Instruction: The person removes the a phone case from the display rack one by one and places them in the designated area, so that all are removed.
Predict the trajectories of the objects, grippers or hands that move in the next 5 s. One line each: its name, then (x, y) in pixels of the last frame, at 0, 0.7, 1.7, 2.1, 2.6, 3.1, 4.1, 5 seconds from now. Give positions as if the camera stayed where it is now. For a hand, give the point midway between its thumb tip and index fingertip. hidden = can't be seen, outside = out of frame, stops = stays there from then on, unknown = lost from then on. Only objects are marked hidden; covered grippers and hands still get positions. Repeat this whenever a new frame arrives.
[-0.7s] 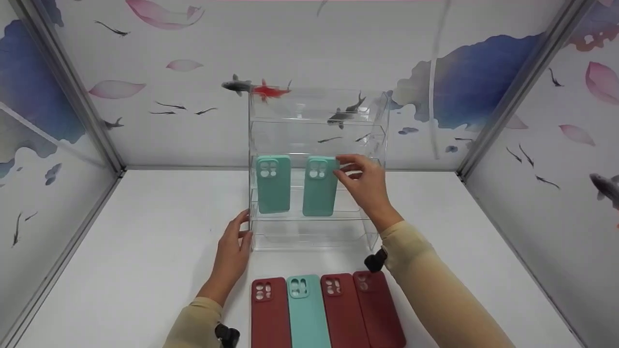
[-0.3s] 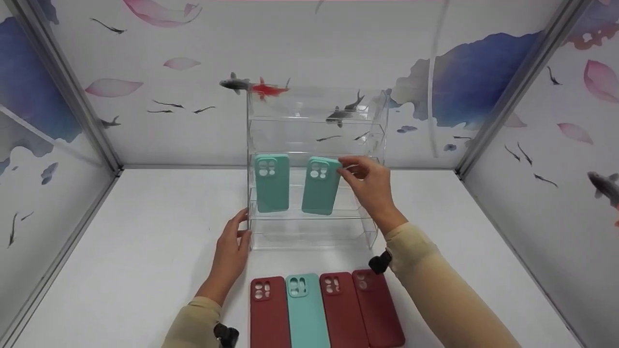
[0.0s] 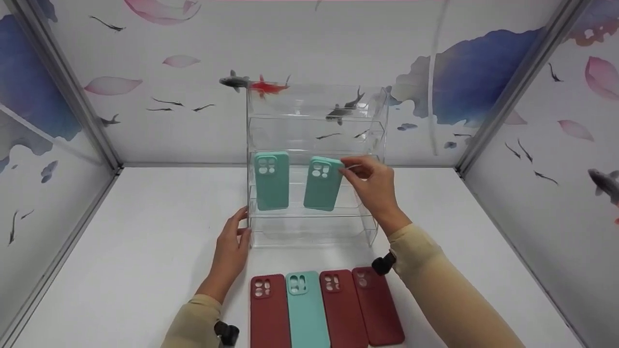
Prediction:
teal phone case: (323, 184) (344, 189) (396, 230) (409, 259) (410, 279) (411, 295) (417, 305) (414, 320)
right hand: (345, 167) (375, 168) (415, 201) (420, 227) (416, 246) (414, 260) (413, 271) (358, 231)

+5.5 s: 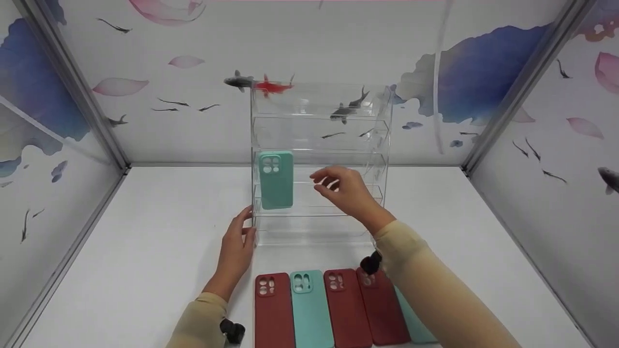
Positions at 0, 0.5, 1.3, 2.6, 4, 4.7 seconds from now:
teal phone case: (277, 180) (277, 180) (281, 184) (372, 219) (452, 297) (450, 299)
right hand: (318, 183) (293, 158) (302, 167) (400, 198) (460, 260) (451, 263)

